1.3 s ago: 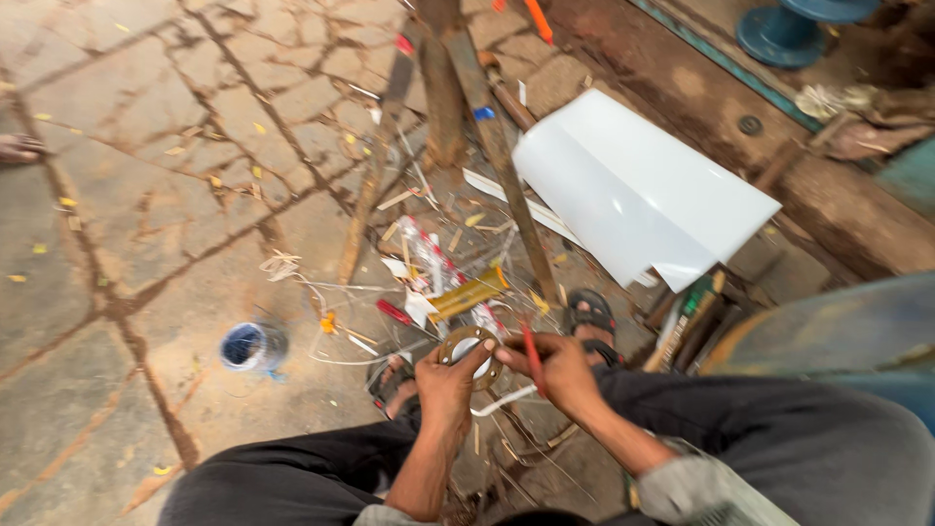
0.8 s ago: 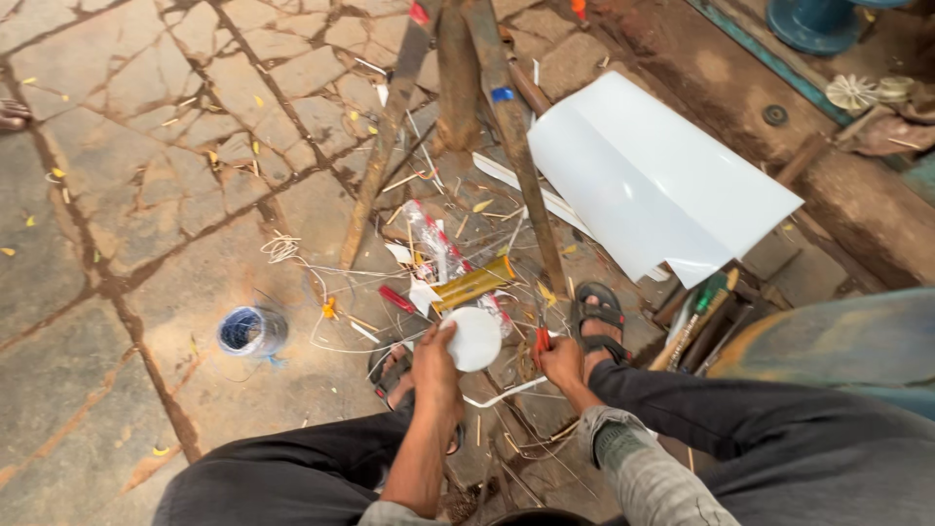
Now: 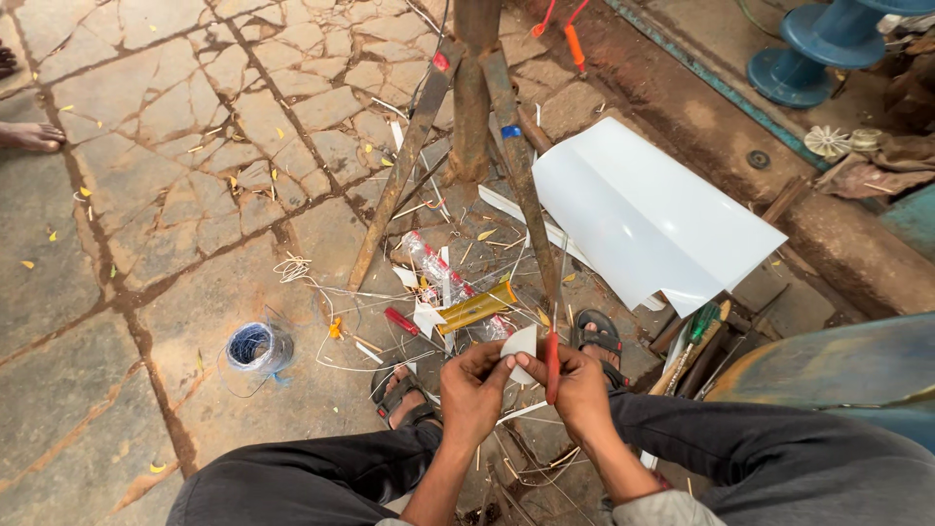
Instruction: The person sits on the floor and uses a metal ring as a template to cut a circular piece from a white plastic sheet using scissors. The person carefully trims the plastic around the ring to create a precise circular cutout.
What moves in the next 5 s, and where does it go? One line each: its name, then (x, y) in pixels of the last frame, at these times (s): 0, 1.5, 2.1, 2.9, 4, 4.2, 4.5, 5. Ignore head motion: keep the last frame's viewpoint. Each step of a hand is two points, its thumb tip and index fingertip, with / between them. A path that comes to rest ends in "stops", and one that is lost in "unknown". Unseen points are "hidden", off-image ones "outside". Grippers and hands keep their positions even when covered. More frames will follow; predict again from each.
red-handled scissors: (554, 348) (569, 330) (576, 328) (577, 329) (561, 378) (533, 404) (534, 414) (532, 412)
round white plastic gasket cutout: (520, 352) (528, 346) (536, 344) (538, 344) (491, 313) (493, 315) (479, 315) (506, 328)
left hand: (512, 356)/(510, 344) (510, 355)/(509, 353) (518, 361)/(515, 356) (519, 362)/(517, 361) (479, 338)/(479, 333) (476, 339)/(476, 335) (467, 337)/(468, 333) (485, 349)/(488, 352)
right hand: (524, 360)/(524, 349) (531, 357)/(536, 354) (535, 353)/(544, 354) (539, 347)/(544, 353) (541, 392)/(543, 402) (529, 431)/(540, 437) (529, 442)/(540, 446) (522, 435)/(538, 439)

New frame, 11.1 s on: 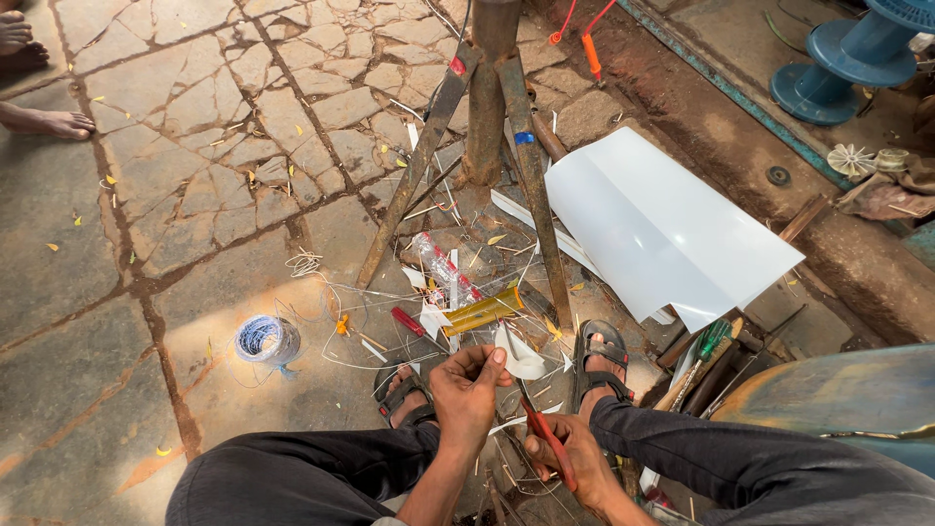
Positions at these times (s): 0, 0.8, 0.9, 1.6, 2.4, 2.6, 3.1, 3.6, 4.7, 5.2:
red-handled scissors: (535, 416) (536, 412) (536, 414) (536, 412) (604, 352) (598, 362) (607, 355) (582, 370) (572, 378) (578, 372)
round white plastic gasket cutout: (520, 354) (528, 358) (531, 358) (536, 360) (557, 367) (546, 367) (543, 360) (532, 399) (493, 322) (546, 367)
left hand: (499, 352)/(502, 353) (502, 349)/(503, 352) (502, 350)/(504, 353) (501, 349)/(504, 351) (524, 365)/(525, 348) (523, 366)/(527, 360) (519, 366)/(518, 352) (520, 372)/(521, 367) (478, 343)/(477, 319) (519, 386)/(525, 350)
right hand: (528, 436)/(536, 452) (534, 430)/(535, 444) (533, 431)/(536, 444) (531, 433)/(537, 447) (571, 384)/(572, 374) (565, 385)/(567, 381) (572, 378)/(570, 376) (557, 388)/(558, 385) (557, 405)/(553, 406) (547, 389)/(552, 374)

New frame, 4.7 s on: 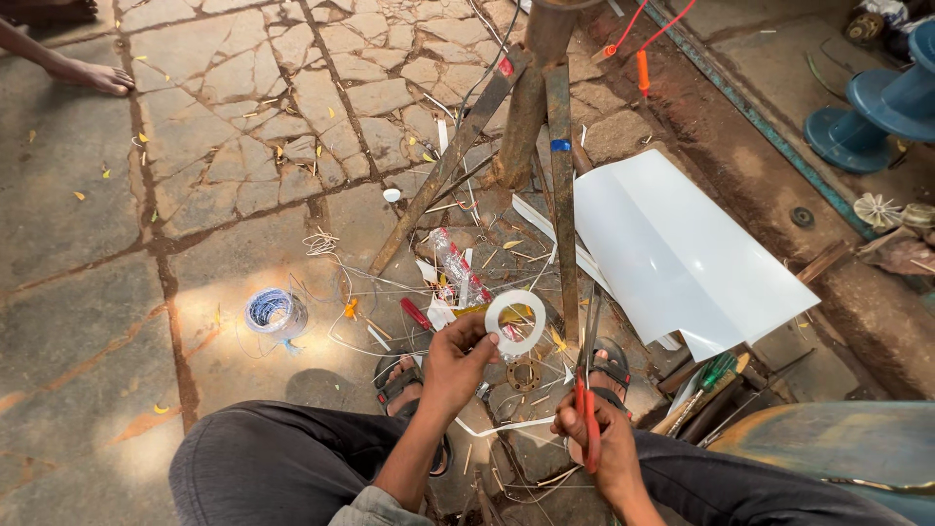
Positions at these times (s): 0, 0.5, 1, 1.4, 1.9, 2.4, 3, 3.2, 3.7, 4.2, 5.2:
red-handled scissors: (584, 387) (592, 382) (607, 405) (542, 422) (545, 423) (544, 422) (550, 424) (550, 424) (547, 422) (576, 408) (552, 395)
round white plastic gasket cutout: (514, 320) (562, 372) (520, 331) (527, 366) (535, 375) (529, 369) (533, 376) (533, 376) (528, 378) (509, 323) (543, 345)
left hand: (497, 339)/(498, 316) (533, 386)/(544, 352) (491, 333)/(494, 323) (507, 344)/(506, 335) (515, 353)/(514, 343) (511, 349)/(513, 334) (514, 354)/(520, 342) (513, 354)/(520, 340) (508, 353)/(514, 347) (483, 331)/(485, 326) (509, 359)/(508, 355)
right hand: (566, 411)/(561, 412) (559, 394)/(565, 380) (580, 413)/(575, 422) (526, 441)/(538, 453) (524, 436)/(532, 452) (532, 435)/(538, 451) (535, 430)/(540, 452) (533, 431)/(542, 452) (532, 436)/(536, 450) (540, 418)/(567, 415) (527, 433)/(574, 420)

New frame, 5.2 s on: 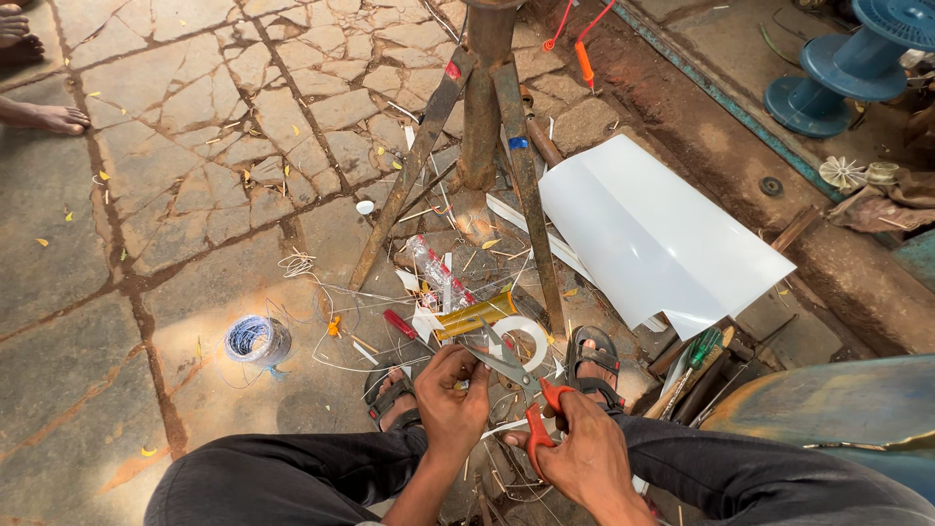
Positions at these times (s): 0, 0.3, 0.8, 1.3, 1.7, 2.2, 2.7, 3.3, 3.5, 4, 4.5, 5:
red-handled scissors: (533, 392) (533, 391) (536, 389) (536, 388) (535, 387) (536, 385) (589, 380) (522, 417) (523, 428) (526, 459) stops
round white plastic gasket cutout: (517, 343) (516, 340) (511, 330) (499, 329) (506, 334) (503, 339) (504, 323) (462, 304) (420, 296) (377, 300) (445, 313) (498, 324)
left hand: (485, 362)/(484, 358) (482, 364)/(481, 354) (500, 367)/(493, 362) (499, 361)/(505, 360) (493, 365)/(498, 370) (490, 368)/(496, 370) (487, 352)/(492, 350) (449, 325)/(452, 320) (405, 325)/(405, 314) (369, 334)/(372, 328) (441, 334)/(434, 335) (482, 341)/(478, 344)
right hand: (512, 434)/(558, 414) (506, 438)/(557, 417) (509, 434)/(557, 417) (531, 436)/(558, 412) (548, 432)/(565, 409) (531, 417)/(570, 419) (556, 385)/(577, 388) (520, 414)/(534, 407) (510, 402)/(517, 395) (554, 108)/(581, 75) (541, 358)/(553, 352) (525, 418)/(522, 411)

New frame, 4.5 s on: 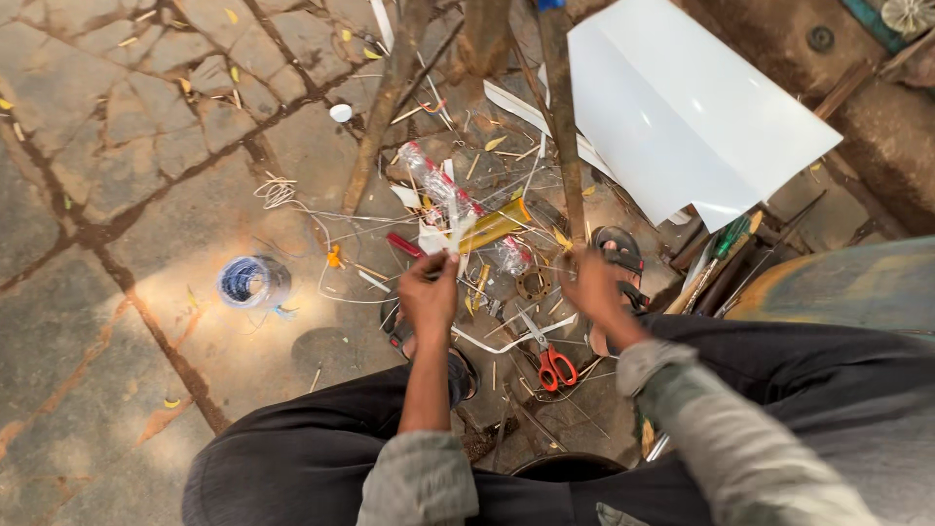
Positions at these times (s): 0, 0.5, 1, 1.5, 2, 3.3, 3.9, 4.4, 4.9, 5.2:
red-handled scissors: (548, 355) (548, 355) (548, 355) (548, 355) (548, 355) (548, 355) (548, 355) (534, 366) (521, 389) (553, 381)
round white plastic gasket cutout: (457, 237) (508, 237) (506, 221) (506, 221) (506, 221) (506, 221) (506, 221) (506, 221) (506, 221) hidden
brass-coloured metal ring: (535, 282) (535, 282) (525, 281) (740, 153) (759, 145) (544, 291) (538, 291) (530, 285) (525, 263) (525, 259)
large white plastic sheet: (690, 111) (690, 111) (690, 111) (690, 111) (698, 104) (684, 217) (681, 228) (679, 207) (682, 212) (675, 231)
left hand: (453, 257)/(446, 258) (491, 255)/(488, 258) (467, 276)/(465, 283) (585, 243)/(583, 249) (634, 210)/(623, 209) (534, 285)/(540, 274) (530, 281)/(536, 270) (525, 273)/(530, 262) (519, 252)/(522, 243) (517, 247)/(521, 240)
right hand: (557, 268)/(568, 260) (542, 325)/(538, 318) (521, 293)/(524, 285) (750, 168)/(757, 158) (797, 149)/(786, 149) (570, 327)/(556, 304) (561, 375)/(554, 360) (529, 348)/(537, 350) (517, 394)/(523, 401) (551, 409)/(543, 404)

